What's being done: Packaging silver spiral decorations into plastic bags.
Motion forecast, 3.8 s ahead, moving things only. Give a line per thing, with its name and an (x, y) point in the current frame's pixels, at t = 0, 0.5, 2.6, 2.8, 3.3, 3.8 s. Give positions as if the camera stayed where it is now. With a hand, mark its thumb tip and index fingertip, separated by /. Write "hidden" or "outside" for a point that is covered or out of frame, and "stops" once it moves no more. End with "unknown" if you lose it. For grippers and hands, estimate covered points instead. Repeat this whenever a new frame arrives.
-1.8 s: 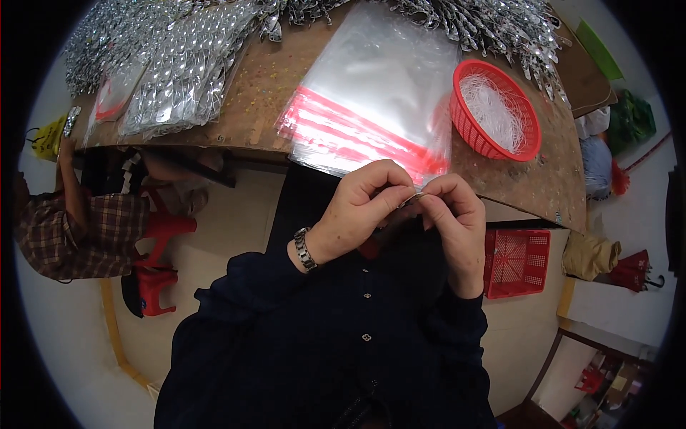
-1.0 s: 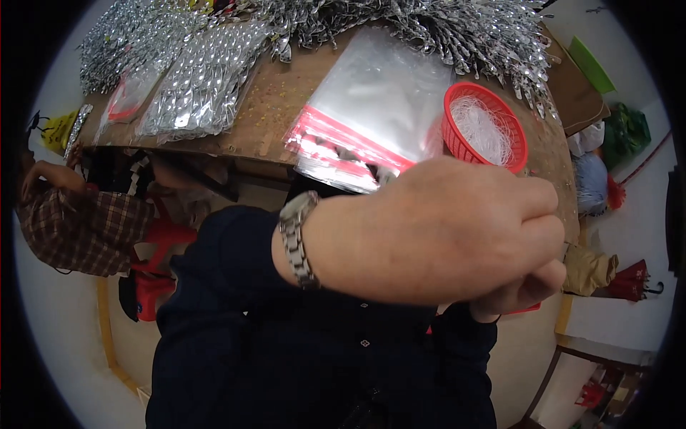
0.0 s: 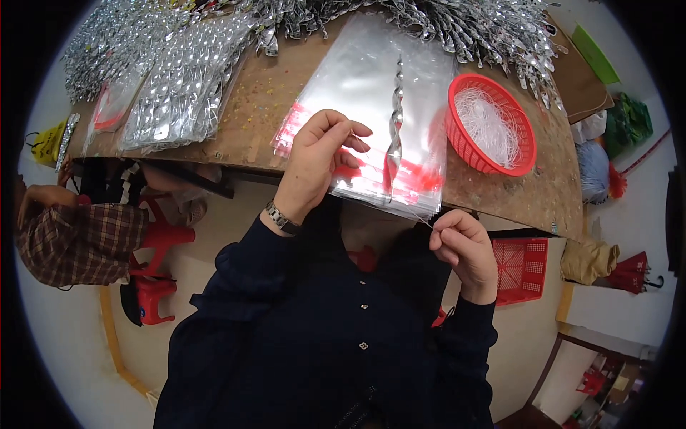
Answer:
thin white string: (414, 216) (413, 208) (400, 196) (401, 197) (401, 199) (409, 175)
left hand: (346, 122)/(351, 127) (325, 116)/(335, 120) (393, 179)/(398, 180) (393, 184)/(397, 183) (394, 187)/(392, 188) (397, 179)/(403, 166)
right hand: (444, 233)/(439, 225) (453, 231)/(456, 224) unknown

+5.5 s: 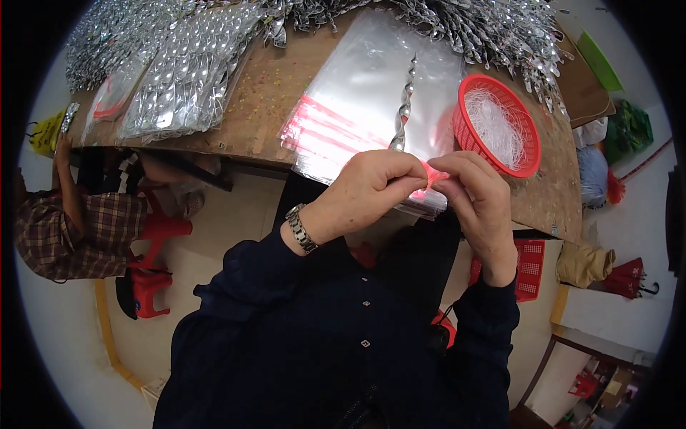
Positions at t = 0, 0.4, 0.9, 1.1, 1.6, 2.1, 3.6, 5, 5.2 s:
silver spiral decoration: (401, 125) (401, 125) (398, 115) (396, 115) (391, 114) (390, 114) (387, 114) (373, 110) (370, 106)
thin white string: (428, 188) (430, 185) (431, 172) (424, 166) (417, 180) (416, 178) (415, 180) (412, 171) (412, 170)
left hand: (417, 182)/(420, 182) (415, 181)/(418, 180) (411, 171)/(412, 172) (410, 172)/(413, 173) (411, 176)/(412, 175) (407, 171)/(411, 176) (406, 173)/(408, 179) (404, 174)/(404, 172) (405, 172)/(405, 173)
right hand: (442, 182)/(439, 164) (444, 182)/(445, 183) (447, 182)/(446, 185) (432, 184)/(434, 186) (415, 192)/(417, 188) (421, 186)/(423, 183) (425, 181)/(426, 177) (421, 175)/(423, 174) (421, 173)/(422, 171)

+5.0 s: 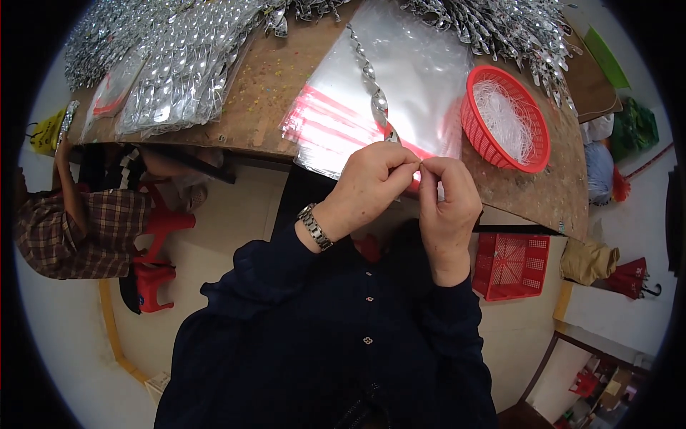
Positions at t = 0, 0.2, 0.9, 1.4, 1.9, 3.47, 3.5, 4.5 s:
silver spiral decoration: (378, 101) (375, 96) (363, 99) (359, 101) (362, 105) (380, 105) stops
right hand: (428, 169)/(431, 167) (428, 167)/(430, 164) (426, 164)/(427, 160) (429, 164)/(428, 161) (441, 159)/(434, 157) (444, 171)/(443, 157) (443, 172)/(441, 159) (432, 174)/(432, 175)

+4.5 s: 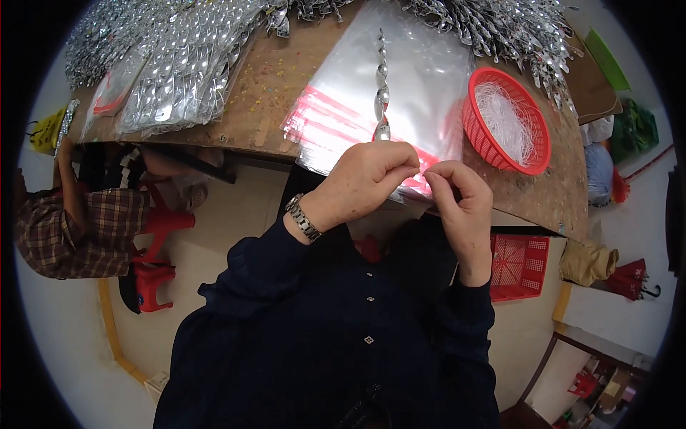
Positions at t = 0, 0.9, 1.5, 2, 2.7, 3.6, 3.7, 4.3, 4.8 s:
silver spiral decoration: (382, 107) (383, 117) (418, 102) (576, 204) (558, 202) (561, 195) stops
thin white string: (421, 175) (423, 194) (441, 254) (521, 185) (547, 158) (560, 156) (560, 156) hidden hidden
left hand: (408, 169)/(407, 169) (401, 189)/(404, 190) (408, 248)/(414, 247) (418, 254)/(431, 255) (399, 179)/(402, 182) (407, 139)/(406, 140) (399, 109)/(396, 108) (283, 31)/(285, 22) (280, 29)/(281, 29)
right hand: (434, 176)/(433, 177) (441, 171)/(435, 155) (419, 155)/(409, 130) (585, 194)/(592, 175) (563, 174)/(564, 177) (529, 187)/(529, 170) (490, 194)/(489, 177) (439, 191)/(434, 178) (419, 199)/(414, 187)

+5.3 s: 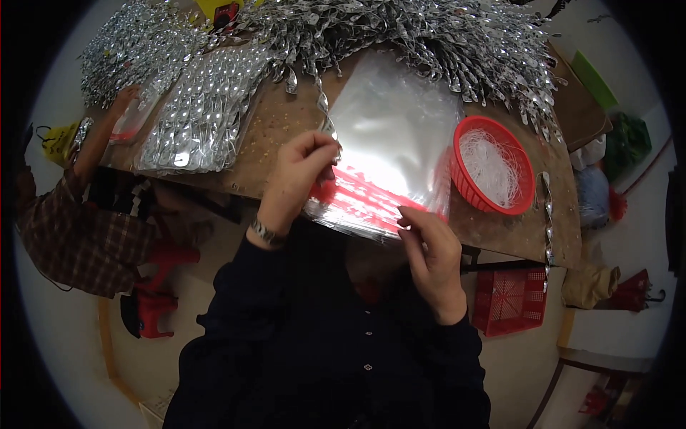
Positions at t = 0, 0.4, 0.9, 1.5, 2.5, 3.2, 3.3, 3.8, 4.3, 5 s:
silver spiral decoration: (324, 107) (366, 164) (371, 210) (391, 216) (379, 207) (409, 228) (409, 228) (392, 226) (383, 211) (398, 212)
thin white string: hidden hidden hidden hidden (499, 162) (454, 207) (453, 207) (411, 254) (447, 241) (443, 221)
left hand: (333, 148)/(338, 145) (380, 231)/(389, 214) (393, 226)/(419, 207) (397, 223)/(400, 217) (394, 207)/(398, 212) (445, 214)/(441, 226) (444, 213)/(440, 226) (426, 203)/(425, 209) (413, 210)/(418, 195) (424, 223)/(423, 230)
right hand: (405, 232)/(404, 211) (384, 217)/(380, 193) (422, 241)/(420, 232) (500, 168)/(503, 166) (510, 159)/(508, 163) (442, 239)/(443, 242) (437, 244)/(439, 246) (426, 267)/(427, 262) (463, 243)/(468, 228) (463, 222)/(462, 211)

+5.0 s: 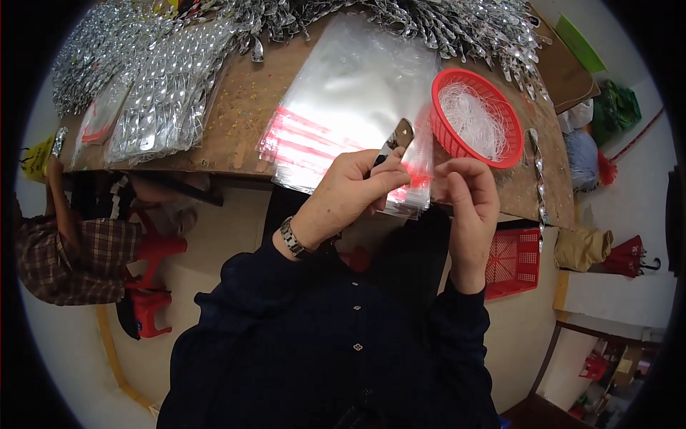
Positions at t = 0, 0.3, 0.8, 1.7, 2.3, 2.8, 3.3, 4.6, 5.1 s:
silver spiral decoration: (375, 169) (375, 171) (384, 177) (400, 175) (402, 179) (404, 182) (402, 182) (413, 218) (341, 221)
thin white string: (426, 176) (417, 185) (410, 180) (430, 181) (429, 179) (427, 178) (430, 178) (424, 213) (474, 260)
left hand: (405, 179)/(405, 187) (404, 176)/(403, 181) (407, 185)/(409, 187) (396, 180)/(404, 176) (399, 188)/(407, 177) (404, 194)/(409, 181) (399, 193)/(407, 180) (409, 213)/(418, 209) (467, 254)/(476, 240)
right hand: (448, 175)/(445, 165) (427, 189)/(422, 181) (415, 183)/(413, 180) (434, 189)/(444, 158) (433, 188)/(440, 157) (434, 188)/(440, 157) (438, 187)/(441, 158) (427, 214)/(429, 211) (465, 251)/(473, 242)

